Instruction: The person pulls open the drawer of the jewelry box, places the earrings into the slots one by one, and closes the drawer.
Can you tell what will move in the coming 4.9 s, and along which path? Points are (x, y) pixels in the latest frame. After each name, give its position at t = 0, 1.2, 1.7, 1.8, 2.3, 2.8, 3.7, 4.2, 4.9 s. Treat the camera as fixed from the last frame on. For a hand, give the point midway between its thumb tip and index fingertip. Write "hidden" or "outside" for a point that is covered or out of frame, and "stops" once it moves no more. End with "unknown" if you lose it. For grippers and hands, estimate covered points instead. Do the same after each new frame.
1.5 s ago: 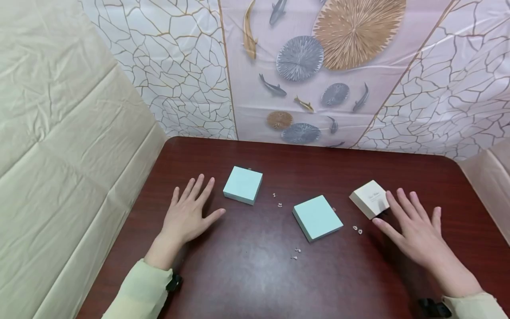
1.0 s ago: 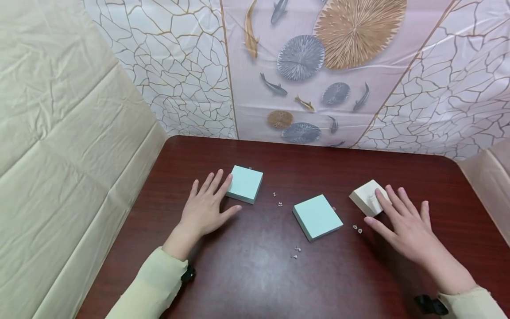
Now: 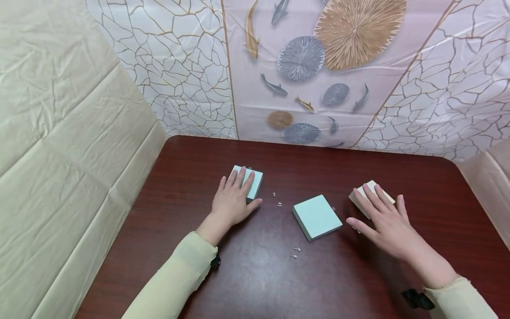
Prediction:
mint green jewelry box with drawer: (245, 183) (244, 183) (242, 185) (242, 185) (241, 184) (239, 184) (237, 186) stops
left hand: (262, 185) (258, 188) (254, 191) (253, 191) (255, 188) (259, 182) (254, 188) (250, 191) (246, 194)
right hand: (355, 203) (319, 212) (310, 218) (309, 218) (305, 218) (302, 216) (301, 214) (299, 213) (289, 208)

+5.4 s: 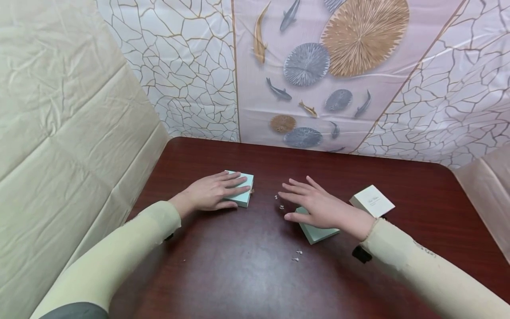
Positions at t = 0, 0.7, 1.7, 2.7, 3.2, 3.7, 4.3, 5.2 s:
right hand: (287, 205) (279, 197) (263, 188) (255, 188) (257, 189) (256, 191) (258, 192) (268, 193)

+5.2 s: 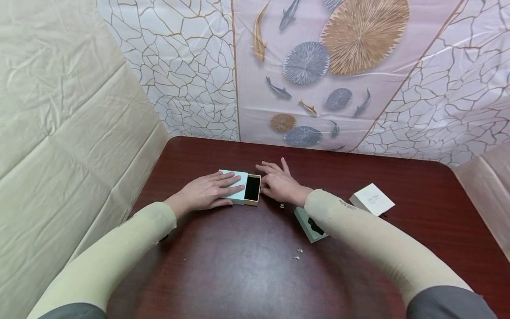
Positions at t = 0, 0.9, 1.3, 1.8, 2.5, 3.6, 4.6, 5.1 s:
small silver stud earring: hidden (276, 196) (276, 196) (275, 194) (273, 190) (253, 184) stops
right hand: (268, 192) (273, 189) (283, 186) (282, 195) (280, 190) (258, 182) stops

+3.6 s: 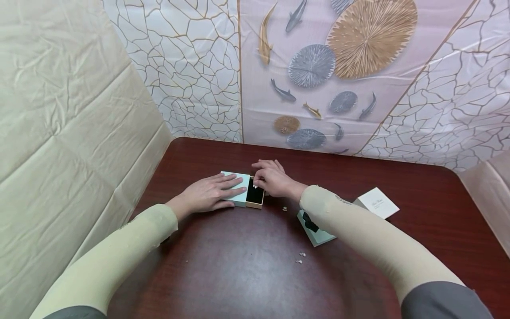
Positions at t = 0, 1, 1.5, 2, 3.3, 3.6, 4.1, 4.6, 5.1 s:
right hand: (261, 185) (260, 187) (262, 184) (262, 185) (284, 193) (289, 200) (291, 210) stops

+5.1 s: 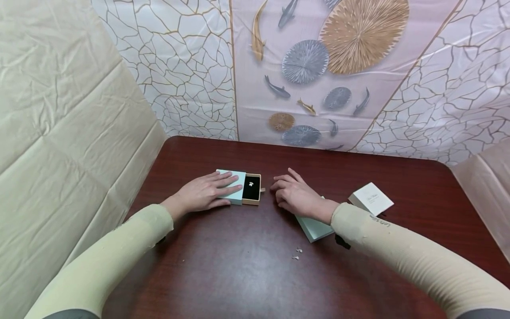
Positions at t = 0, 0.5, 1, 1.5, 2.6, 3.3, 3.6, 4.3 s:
small silver stud earring: (279, 204) (272, 192) (259, 188) (252, 187) (249, 190) stops
right hand: (286, 203) (278, 192) (265, 186) (258, 186) (255, 190) (257, 187) (264, 184) (270, 190)

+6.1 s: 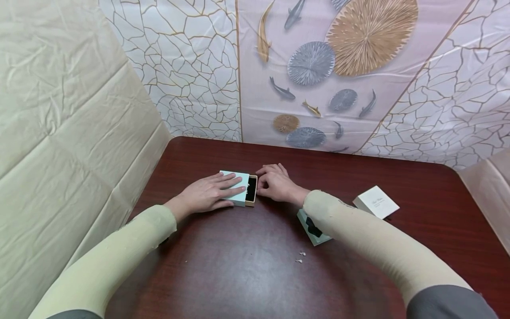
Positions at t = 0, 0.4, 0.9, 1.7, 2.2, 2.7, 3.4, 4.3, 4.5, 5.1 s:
right hand: (265, 192) (263, 192) (260, 192) (256, 192) (259, 190) (277, 192) (310, 199) (327, 228) (324, 230) (318, 229)

